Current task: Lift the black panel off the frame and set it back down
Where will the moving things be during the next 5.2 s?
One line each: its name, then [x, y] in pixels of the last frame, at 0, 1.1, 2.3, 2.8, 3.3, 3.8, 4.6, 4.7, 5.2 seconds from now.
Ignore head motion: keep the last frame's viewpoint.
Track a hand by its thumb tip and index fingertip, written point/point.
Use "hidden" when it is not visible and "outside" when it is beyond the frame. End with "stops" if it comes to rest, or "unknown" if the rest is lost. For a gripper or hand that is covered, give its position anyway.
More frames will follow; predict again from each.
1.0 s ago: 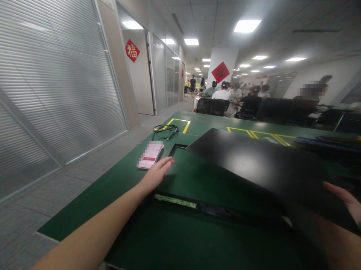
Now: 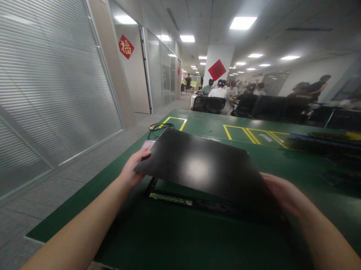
black flat panel: [204, 166] [207, 172] stops
left hand: [154, 152]/[160, 145] [165, 167]/[168, 159] [167, 168]/[170, 162] [166, 167]/[169, 161] [164, 168]/[165, 162] [165, 172]/[166, 166] [167, 188]/[171, 171] [165, 191]/[173, 173] [163, 193]/[175, 181]
right hand: [260, 178]/[255, 172] [265, 176]/[264, 177] [260, 179]/[258, 181] [262, 179]/[259, 181] [263, 180]/[260, 179] [263, 180]/[260, 178] [263, 180]/[259, 182] stops

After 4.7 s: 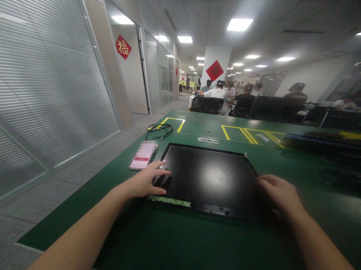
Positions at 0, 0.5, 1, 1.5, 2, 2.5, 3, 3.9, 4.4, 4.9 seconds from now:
left hand: [164, 193]/[171, 174] [161, 195]/[173, 182] [162, 194]/[171, 187] [163, 193]/[173, 181] [160, 174]/[164, 172] [159, 174]/[165, 164] [156, 173]/[166, 164] [166, 167]/[163, 158] [169, 172]/[164, 158] [169, 172]/[167, 158]

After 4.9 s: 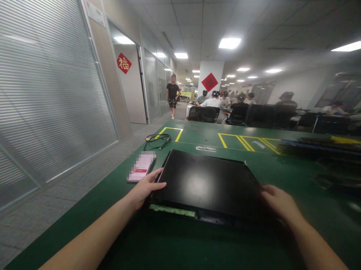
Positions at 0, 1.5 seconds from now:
black flat panel: [206, 180] [208, 172]
left hand: [168, 184]/[166, 169] [164, 174]/[162, 156]
right hand: [263, 192]/[260, 191] [263, 182]/[260, 180]

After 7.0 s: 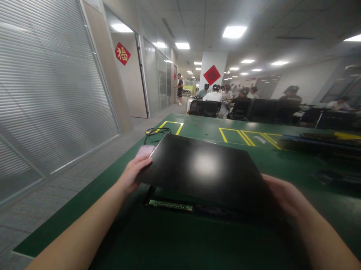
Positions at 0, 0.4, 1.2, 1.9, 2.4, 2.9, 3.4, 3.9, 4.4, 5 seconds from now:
black flat panel: [205, 168] [198, 166] [205, 173] stops
left hand: [156, 161]/[157, 155] [156, 160]/[155, 154] [167, 168]/[166, 164] [166, 169]/[166, 161] stops
right hand: [260, 182]/[253, 175] [263, 179]/[257, 170] [262, 180]/[260, 178] [261, 181]/[257, 180] [262, 181]/[258, 181] [262, 182]/[258, 182] stops

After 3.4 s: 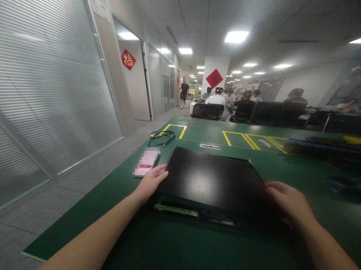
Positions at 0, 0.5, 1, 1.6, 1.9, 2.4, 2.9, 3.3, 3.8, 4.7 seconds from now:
left hand: [172, 173]/[171, 166] [172, 173]/[171, 166] [170, 172]/[170, 165] [171, 171]/[170, 164] [171, 173]/[170, 166] [168, 180]/[170, 175] [169, 182]/[170, 178] [168, 181]/[170, 177] [169, 182]/[171, 174] [163, 205]/[175, 191]

